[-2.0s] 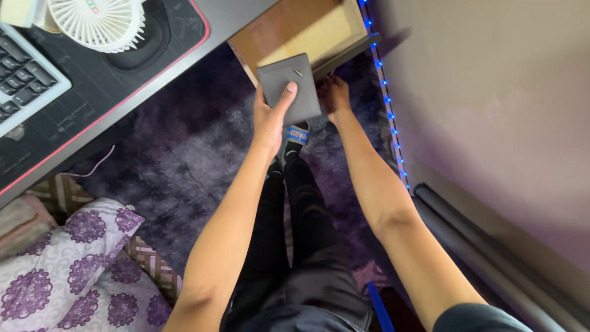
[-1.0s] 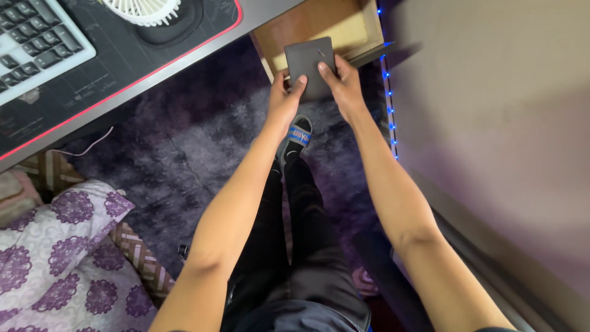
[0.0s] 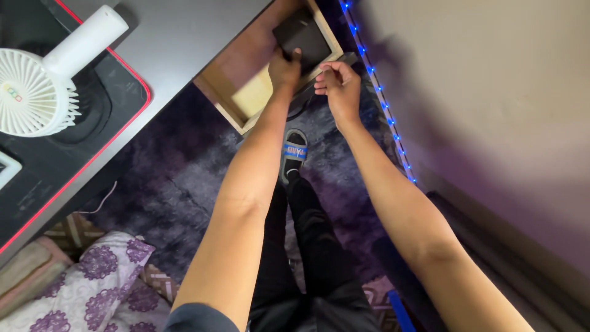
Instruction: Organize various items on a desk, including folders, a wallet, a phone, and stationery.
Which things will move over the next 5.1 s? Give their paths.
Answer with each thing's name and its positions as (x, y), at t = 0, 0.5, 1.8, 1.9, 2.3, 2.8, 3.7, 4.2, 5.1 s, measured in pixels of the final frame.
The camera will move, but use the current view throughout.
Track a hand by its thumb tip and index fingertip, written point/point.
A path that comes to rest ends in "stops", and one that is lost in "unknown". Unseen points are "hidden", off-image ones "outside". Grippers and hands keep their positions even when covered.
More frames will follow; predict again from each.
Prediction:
dark grey wallet: (302, 41) (279, 38) stops
left hand: (298, 49)/(286, 47) (294, 59)/(288, 53) outside outside outside outside outside unknown
right hand: (326, 67)/(321, 66) (320, 66)/(313, 64) outside outside outside outside outside unknown

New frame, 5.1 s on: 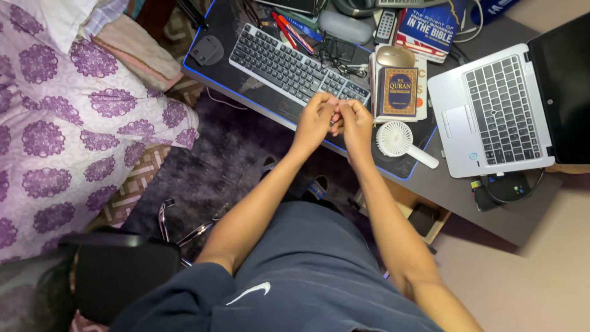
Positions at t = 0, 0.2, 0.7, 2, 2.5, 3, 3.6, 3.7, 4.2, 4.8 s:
orange pen and striped pencil: (287, 31) (287, 31) (280, 47) (310, 88) (314, 97) (319, 102) (327, 107) (326, 110) (336, 112) (349, 116)
red pen: (298, 35) (298, 35) (298, 35) (298, 35) (298, 35) (283, 45) (281, 47) (281, 47) (318, 90) (344, 110)
left hand: (334, 102)/(336, 104) (322, 105)/(323, 102) (294, 88)/(296, 84) (309, 72)/(318, 80) (314, 83)/(324, 86) (305, 62)/(302, 69) (301, 61)/(299, 61) (303, 55)/(299, 62) (309, 102)/(312, 113) (328, 127)/(328, 133)
right hand: (345, 101)/(340, 110) (331, 80)/(327, 85) (292, 58)/(298, 47) (307, 92)/(298, 92) (312, 99)/(304, 91) (311, 102)/(310, 90) (327, 103)/(318, 94) (327, 103)/(320, 92) (337, 102)/(326, 99) (351, 106)/(338, 103)

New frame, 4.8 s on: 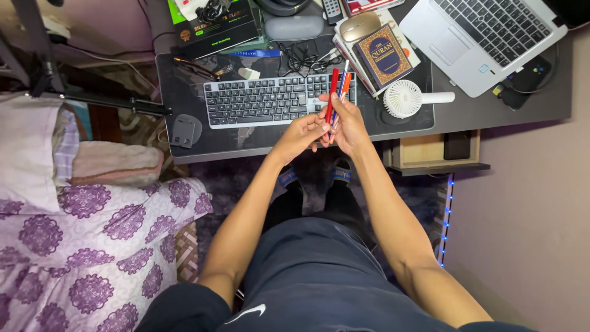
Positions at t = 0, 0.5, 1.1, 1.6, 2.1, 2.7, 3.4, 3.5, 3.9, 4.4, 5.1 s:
orange pen and striped pencil: (338, 103) (334, 106) (338, 105) (336, 107) (347, 122) (385, 146) (414, 160) (419, 159) (426, 161) (442, 153) (438, 157)
red pen: (331, 101) (326, 107) (331, 109) (330, 113) (342, 122) (388, 143) (422, 153) (430, 152) (437, 157) (450, 153) (443, 160)
left hand: (326, 126)/(328, 131) (319, 131)/(319, 135) (324, 135)/(328, 142) (331, 130)/(336, 138) (335, 133)/(342, 147) (374, 151)/(376, 165) (411, 151)/(418, 165) (418, 154)/(423, 165) (423, 160)/(424, 175) (422, 160)/(418, 173) (393, 133)/(411, 138)
right hand: (336, 95)/(321, 98) (332, 96)/(320, 92) (336, 98)/(331, 94) (332, 105)/(322, 99) (353, 101)/(336, 97) (408, 121)/(388, 110) (440, 135)/(413, 126) (447, 136)/(420, 125) (452, 139)/(429, 129) (468, 138)/(450, 124) (449, 148)/(442, 139)

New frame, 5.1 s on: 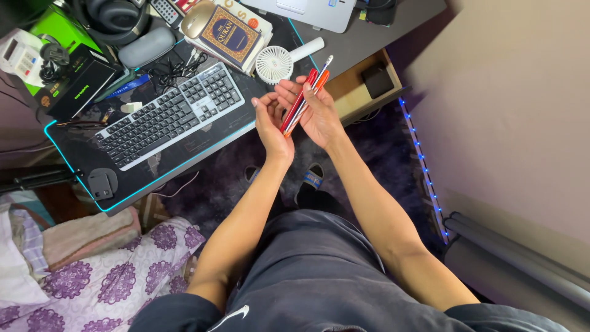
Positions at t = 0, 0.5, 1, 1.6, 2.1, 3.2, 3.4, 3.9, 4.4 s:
wooden drawer with yellowish bottom: (361, 89) (361, 89) (361, 89) (354, 104) (340, 93) hidden hidden hidden hidden
orange pen and striped pencil: (308, 97) (311, 95) (343, 114) (355, 122) (362, 121) (354, 104) (351, 99) (346, 114) (349, 123)
red pen: (299, 100) (301, 103) (334, 118) (348, 124) (356, 123) (346, 106) (344, 102) (339, 117) (343, 126)
left hand: (254, 102)/(277, 95) (304, 116)/(302, 122) (333, 130)/(335, 123) (351, 126)/(351, 134) (357, 128)/(357, 136) (350, 111)/(351, 118) (348, 107)/(349, 114) (341, 122)/(344, 128) (341, 139)/(342, 147)
right hand: (310, 83)/(299, 79) (307, 88)/(299, 88) (339, 113)/(328, 116) (378, 122)/(371, 126) (370, 97)/(363, 100) (348, 77)/(344, 77) (344, 78)/(341, 83) (347, 109)/(333, 115) (346, 123)/(339, 123)

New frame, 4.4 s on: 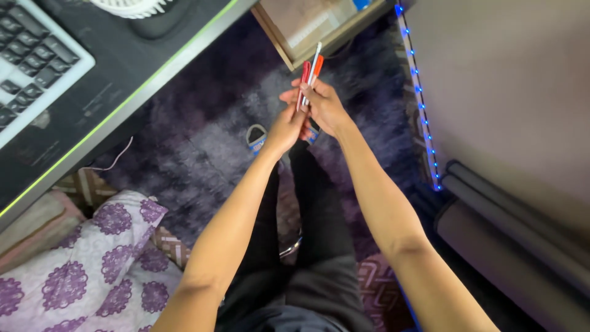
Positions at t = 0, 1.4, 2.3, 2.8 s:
orange pen and striped pencil: (313, 77) (302, 66) (303, 65) (278, 71)
red pen: (303, 85) (299, 64) (301, 63) (289, 63)
left hand: (304, 104)/(309, 112) (299, 74)/(291, 52) (293, 75)/(293, 70) (276, 90)/(274, 74)
right hand: (306, 82)/(296, 82) (310, 53)/(300, 51) (314, 57)/(308, 50) (286, 82)/(277, 68)

